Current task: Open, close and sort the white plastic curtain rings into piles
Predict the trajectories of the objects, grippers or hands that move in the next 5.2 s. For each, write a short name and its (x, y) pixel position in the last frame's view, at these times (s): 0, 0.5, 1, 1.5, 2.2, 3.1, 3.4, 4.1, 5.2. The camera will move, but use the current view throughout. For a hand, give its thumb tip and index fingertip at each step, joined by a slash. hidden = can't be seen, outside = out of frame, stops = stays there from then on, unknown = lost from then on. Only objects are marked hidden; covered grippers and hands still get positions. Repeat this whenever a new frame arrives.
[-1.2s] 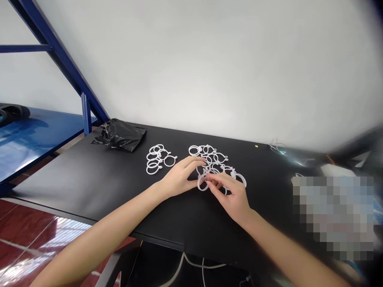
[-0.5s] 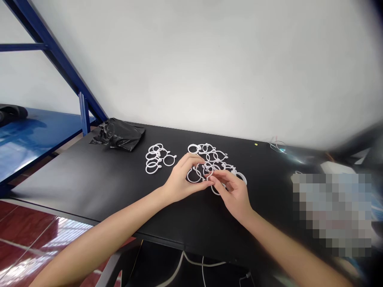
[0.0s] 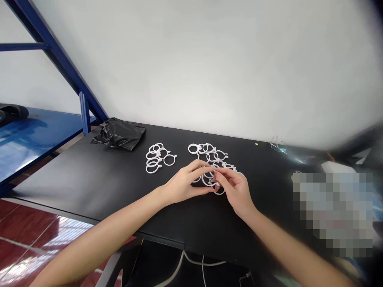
white plastic curtain ring: (196, 176) (196, 176) (196, 176) (196, 176) (195, 173) (202, 172) hidden hidden (168, 162)
white plastic curtain ring: (208, 178) (203, 171) (182, 156) (167, 158) stops
left hand: (213, 191)/(218, 171) (210, 180)/(212, 165) (188, 162)/(190, 152) (172, 161)/(172, 153) (199, 179)/(204, 169) (198, 159)/(204, 163) (209, 184)/(206, 188) (197, 164)/(193, 166) (203, 183)/(207, 173)
right hand: (215, 173)/(211, 172) (215, 178)/(212, 175) (216, 177)/(214, 167) (217, 177)/(211, 173) (218, 178)/(211, 176) (214, 179)/(211, 178) (209, 186)/(206, 188) (213, 179)/(210, 173) (211, 178)/(207, 182)

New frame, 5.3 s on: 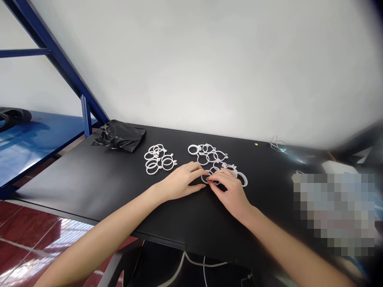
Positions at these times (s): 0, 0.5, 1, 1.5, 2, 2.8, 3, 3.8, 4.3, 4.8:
white plastic curtain ring: (206, 177) (208, 170) (195, 181) (200, 179) (184, 167) (167, 153) hidden hidden hidden hidden
white plastic curtain ring: (193, 149) (193, 149) (193, 149) (193, 149) (193, 149) (193, 149) (195, 149) (204, 160) (210, 171) (172, 145)
left hand: (204, 186)/(208, 177) (205, 175)/(203, 177) (202, 170)/(207, 168) (203, 177)/(210, 170) (211, 185)/(205, 198) (176, 146)/(174, 148) (195, 153)/(198, 145) (207, 167)/(208, 155) (212, 180)/(216, 164) (176, 149)/(176, 140)
right hand: (211, 180)/(206, 182) (219, 174)/(215, 170) (209, 189)/(207, 179) (209, 189)/(204, 184) (209, 187)/(208, 194) (227, 172)/(220, 171) (231, 169)/(224, 170) (226, 168)/(223, 167) (221, 171)/(218, 172) (223, 169)/(218, 162)

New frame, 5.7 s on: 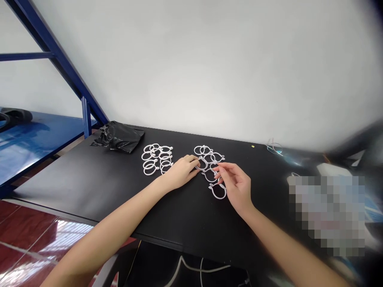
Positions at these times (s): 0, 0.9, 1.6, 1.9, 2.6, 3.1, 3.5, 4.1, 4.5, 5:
white plastic curtain ring: (200, 163) (203, 170) (163, 149) (164, 149) (165, 148) (165, 148) (165, 148) (165, 148) hidden hidden
white plastic curtain ring: (202, 163) (202, 163) (202, 163) (202, 163) (198, 162) (206, 165) (199, 173) (175, 156) (165, 149) (162, 148)
left hand: (200, 170)/(201, 169) (209, 169)/(209, 162) (174, 150)/(168, 145) (171, 150)/(163, 145) (200, 164)/(198, 168) (206, 164)/(206, 174) (206, 165)/(208, 167) (204, 171)/(203, 182) (176, 147)/(169, 149) (170, 146)/(162, 147)
right hand: (220, 168)/(217, 166) (213, 177)/(209, 175) (218, 175)/(213, 166) (218, 175)/(213, 168) (218, 174)/(214, 169) (213, 176)/(209, 175) (209, 181)/(204, 183) (205, 184)/(203, 186) (209, 176)/(210, 169) (209, 177)/(208, 170)

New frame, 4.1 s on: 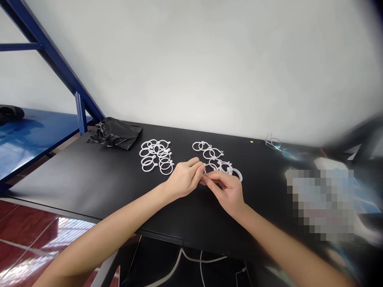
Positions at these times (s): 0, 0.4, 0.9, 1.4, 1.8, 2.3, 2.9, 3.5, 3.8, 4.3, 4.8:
white plastic curtain ring: (174, 152) (163, 145) (161, 144) (162, 144) (162, 144) (162, 144) hidden hidden hidden hidden hidden
white plastic curtain ring: (210, 169) (211, 169) (211, 169) (211, 164) (203, 170) (203, 173) (167, 146) (171, 149) stops
white plastic curtain ring: (217, 187) (217, 187) (217, 187) (217, 187) (217, 187) (217, 187) (216, 187) (211, 176) (204, 173) (200, 172) hidden
left hand: (203, 167)/(202, 178) (174, 143)/(167, 145) (168, 142)/(161, 144) (214, 170)/(217, 160) (209, 172)/(208, 167) (210, 181)/(212, 171) (170, 150)/(169, 141) (215, 187)/(216, 162) (210, 179)/(215, 168) (203, 177)/(208, 170) (166, 149)/(168, 143)
right hand: (204, 180)/(202, 182) (208, 171)/(209, 165) (208, 172)/(207, 166) (211, 172)/(212, 160) (212, 171)/(208, 168) (211, 172)/(209, 174) (209, 186)/(211, 177) (211, 173)/(210, 169) (212, 172)/(209, 171) (209, 172)/(208, 170) (216, 168)/(217, 163)

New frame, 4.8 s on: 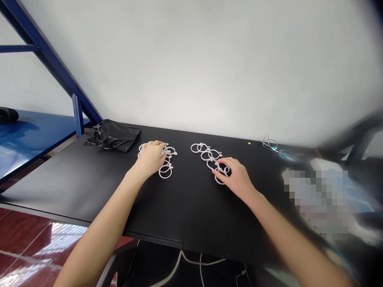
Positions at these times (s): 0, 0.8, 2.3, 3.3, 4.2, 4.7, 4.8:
white plastic curtain ring: (222, 168) (213, 163) (163, 148) hidden hidden hidden hidden
white plastic curtain ring: hidden hidden (233, 169) (199, 167) (164, 148) hidden hidden
white plastic curtain ring: hidden hidden hidden (236, 188) (236, 188) (232, 187) (229, 181)
white plastic curtain ring: hidden hidden hidden hidden (227, 178) (225, 175) (225, 170)
left hand: (165, 151)/(167, 145) (211, 181)/(213, 160) (167, 149)/(163, 139) (204, 176)/(207, 163) (165, 147)/(164, 141) (184, 154)/(187, 148) (196, 163)/(200, 156)
right hand: (215, 170)/(215, 164) (217, 166)/(217, 162) (224, 165)/(223, 163) (214, 172)/(214, 160) (221, 172)/(225, 169) (220, 169)/(224, 173) (221, 165)/(225, 168)

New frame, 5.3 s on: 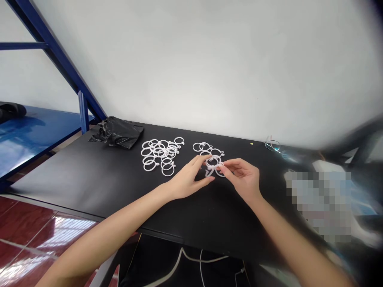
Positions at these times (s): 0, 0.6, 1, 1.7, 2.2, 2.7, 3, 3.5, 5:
white plastic curtain ring: (209, 171) (204, 181) (204, 181) (209, 182) (204, 175) (202, 174) (180, 148) (172, 150) hidden
white plastic curtain ring: (212, 163) (206, 165) (204, 167) (171, 148) (172, 148) (172, 148) hidden hidden hidden
white plastic curtain ring: (221, 171) (221, 171) (221, 171) (221, 171) (221, 171) (222, 170) (223, 170) (228, 163) (197, 174)
left hand: (213, 179)/(216, 157) (211, 172)/(210, 159) (210, 173)/(208, 164) (171, 150)/(166, 144) (214, 183)/(213, 171) (211, 181)/(210, 177) (185, 151)/(187, 141) (178, 153)/(173, 146) (202, 180)/(202, 173)
right hand: (221, 168)/(223, 166) (216, 170)/(215, 167) (216, 172)/(212, 169) (204, 181)/(198, 178) (212, 175)/(209, 174) (210, 175)/(208, 176) (216, 167)/(217, 163) (225, 163)/(225, 153) (207, 177)/(203, 177)

